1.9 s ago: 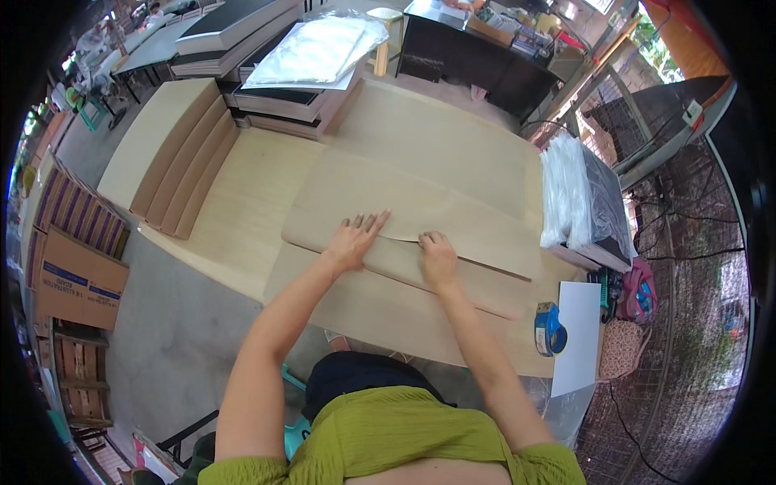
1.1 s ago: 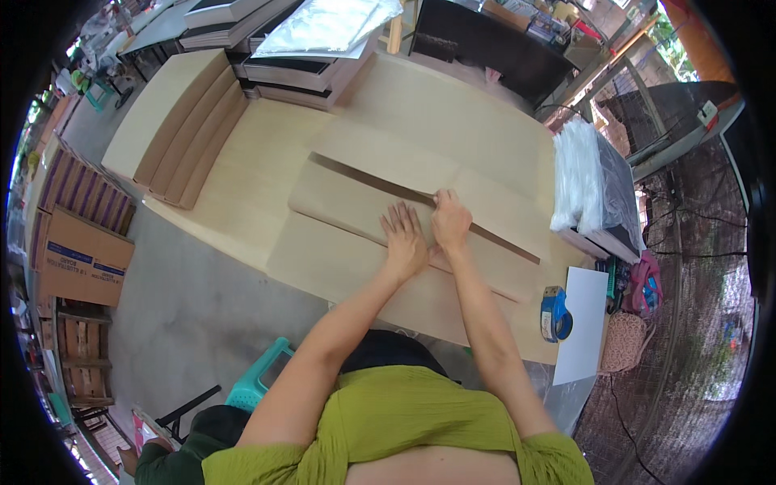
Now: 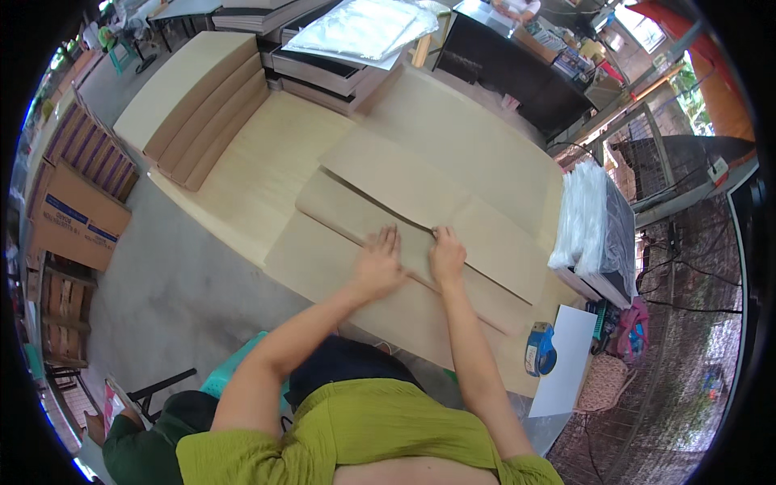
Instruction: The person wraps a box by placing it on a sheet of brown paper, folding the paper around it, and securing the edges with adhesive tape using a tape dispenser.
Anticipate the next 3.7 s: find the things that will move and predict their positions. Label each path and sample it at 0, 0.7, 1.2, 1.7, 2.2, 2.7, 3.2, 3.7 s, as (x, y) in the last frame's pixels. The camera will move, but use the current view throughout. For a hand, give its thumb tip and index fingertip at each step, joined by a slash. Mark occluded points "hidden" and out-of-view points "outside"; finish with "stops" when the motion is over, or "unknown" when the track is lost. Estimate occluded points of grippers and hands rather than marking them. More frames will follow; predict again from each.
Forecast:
box wrapped in brown paper: (422, 228) (427, 228) (423, 228) (433, 234) (439, 239) (428, 240) (416, 217) (407, 222)
blue tape dispenser: (541, 350) (541, 350) (541, 350) (541, 350) (543, 347) (565, 316) (392, 205) (387, 218)
left hand: (407, 266)/(395, 229) (434, 255)/(416, 225) (366, 255)/(383, 214) (362, 252)/(380, 210) (363, 253)/(373, 205) (369, 252)/(379, 204) (373, 254)/(369, 190) (372, 255)/(360, 184)
right hand: (437, 236)/(435, 232) (441, 234)/(439, 230) (405, 272)/(432, 235) (404, 279)/(427, 244) (528, 356)/(560, 337) (548, 338)/(580, 312) (408, 230)/(401, 197) (399, 234)/(388, 205)

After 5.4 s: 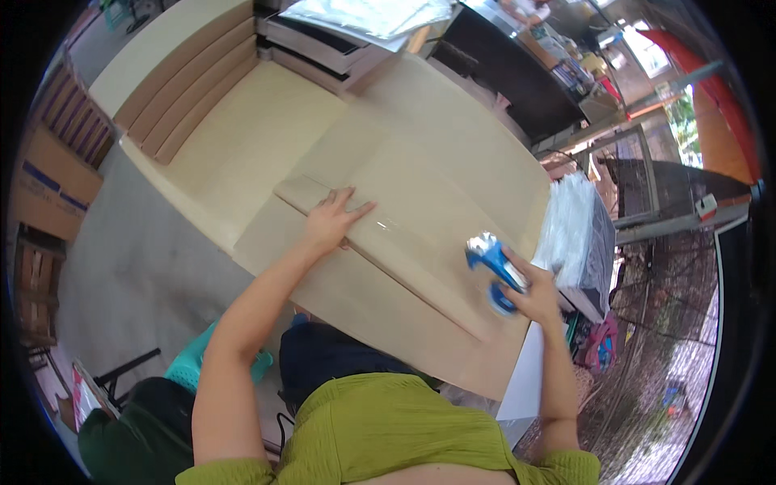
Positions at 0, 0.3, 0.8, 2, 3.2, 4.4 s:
box wrapped in brown paper: (403, 228) (398, 218) (412, 237) (420, 235) (444, 241) (445, 225)
blue tape dispenser: (497, 269) (433, 237) (409, 216) (520, 367) stops
left hand: (344, 246)/(375, 203) (343, 247)/(372, 193) (335, 252)/(359, 192) (423, 173)/(400, 168) (434, 351)/(428, 334) (445, 297)/(465, 279)
right hand: (502, 290)/(507, 249) (426, 260)/(444, 229) (398, 242)/(417, 210) (436, 283)/(421, 281) (466, 327)/(469, 284) (448, 297)/(482, 280)

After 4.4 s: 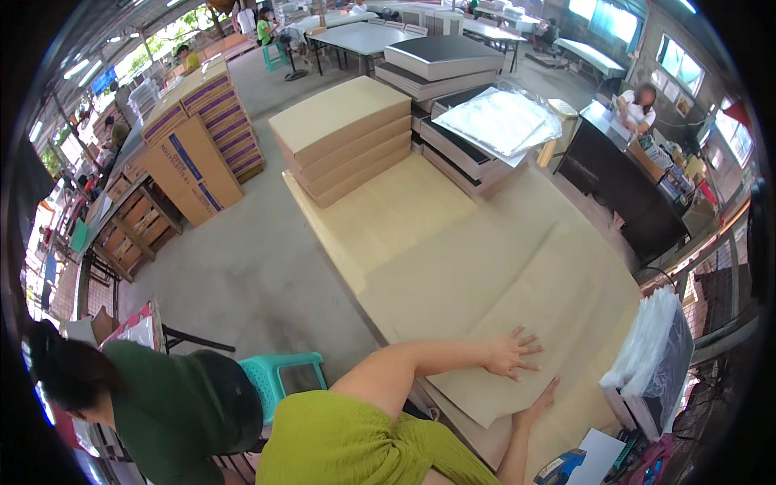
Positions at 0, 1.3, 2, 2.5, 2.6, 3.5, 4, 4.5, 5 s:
right hand: (520, 389)/(554, 379) (500, 431)/(496, 425) (468, 405)/(465, 398) (416, 396)/(422, 391) (417, 382)/(422, 382) (463, 395)/(475, 405) (426, 402)/(442, 403) (420, 386)/(458, 397) (459, 361)/(453, 361)

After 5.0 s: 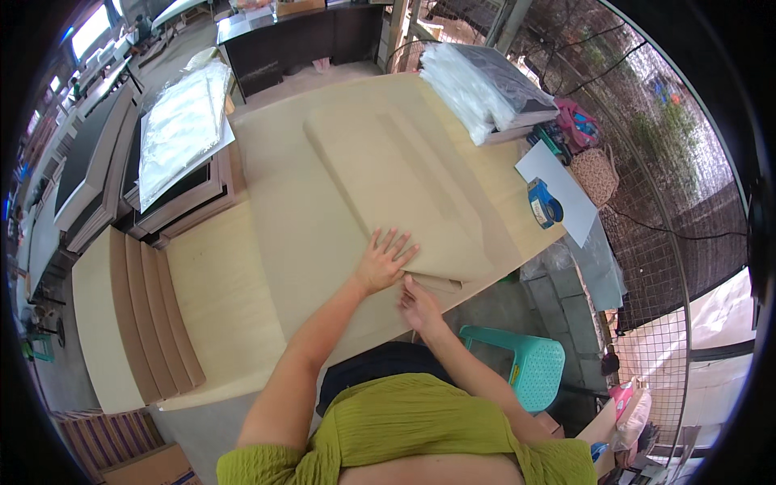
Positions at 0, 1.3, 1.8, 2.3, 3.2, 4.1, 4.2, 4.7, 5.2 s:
left hand: (404, 273)/(418, 246) (426, 242)/(411, 208) (430, 272)/(406, 221) (429, 266)/(410, 220) (425, 263)/(409, 218) (404, 272)/(396, 230) (404, 272)/(395, 230) (432, 299)/(421, 265) (430, 299)/(420, 267)
right hand: (409, 277)/(406, 283) (463, 207)/(457, 191) (455, 248)/(432, 208) (457, 242)/(458, 197) (455, 243)/(455, 195) unknown

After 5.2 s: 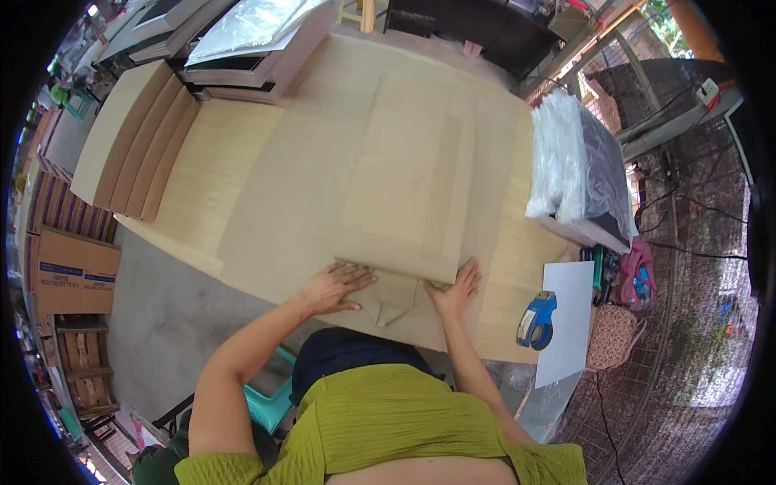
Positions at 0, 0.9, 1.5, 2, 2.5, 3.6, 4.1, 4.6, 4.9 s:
box wrapped in brown paper: (412, 188) (409, 183) (410, 185) (408, 179) (412, 183) (407, 182) (400, 165) stops
left hand: (360, 308)/(375, 275) (369, 285)/(373, 271) (356, 272)/(364, 249) (346, 253)/(358, 231) (384, 266)/(382, 258) (379, 259)/(377, 254) (366, 242)/(354, 231) (366, 236)/(356, 232) (365, 236)/(344, 218)
right hand: (421, 283)/(477, 259) (416, 294)/(412, 275) (411, 267)/(410, 266) (411, 266)/(410, 264) (414, 275)/(418, 260) (404, 267)/(413, 253) (387, 245)/(398, 237) (390, 245)/(403, 240) (389, 240)/(404, 228)

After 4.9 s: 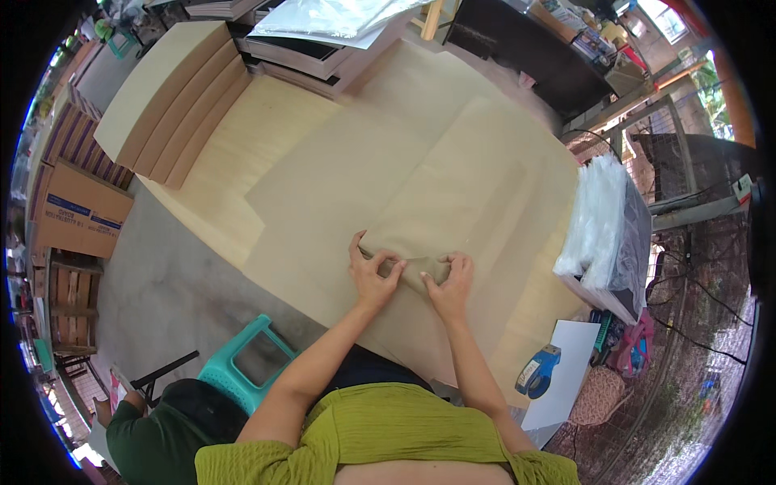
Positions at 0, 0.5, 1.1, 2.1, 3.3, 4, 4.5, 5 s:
box wrapped in brown paper: (458, 200) (456, 216) (452, 222) (463, 218) (461, 212) (458, 198) (545, 165) (561, 217)
blue tape dispenser: (538, 371) (538, 371) (544, 349) (456, 281) (522, 328) (536, 354) stops
left hand: (402, 264)/(386, 241) (395, 252)/(345, 224) (398, 251)/(352, 229) (402, 256)/(366, 241) (437, 281)/(441, 240) (414, 149)/(409, 150) (468, 191)/(437, 150) (452, 254)/(436, 123)
right hand: (425, 274)/(443, 265) (460, 277)/(475, 271) (522, 365)/(556, 339) (460, 285)/(447, 258) (500, 344)/(526, 314) (517, 224)/(515, 219) (561, 254)/(557, 239) (572, 298)/(587, 249)

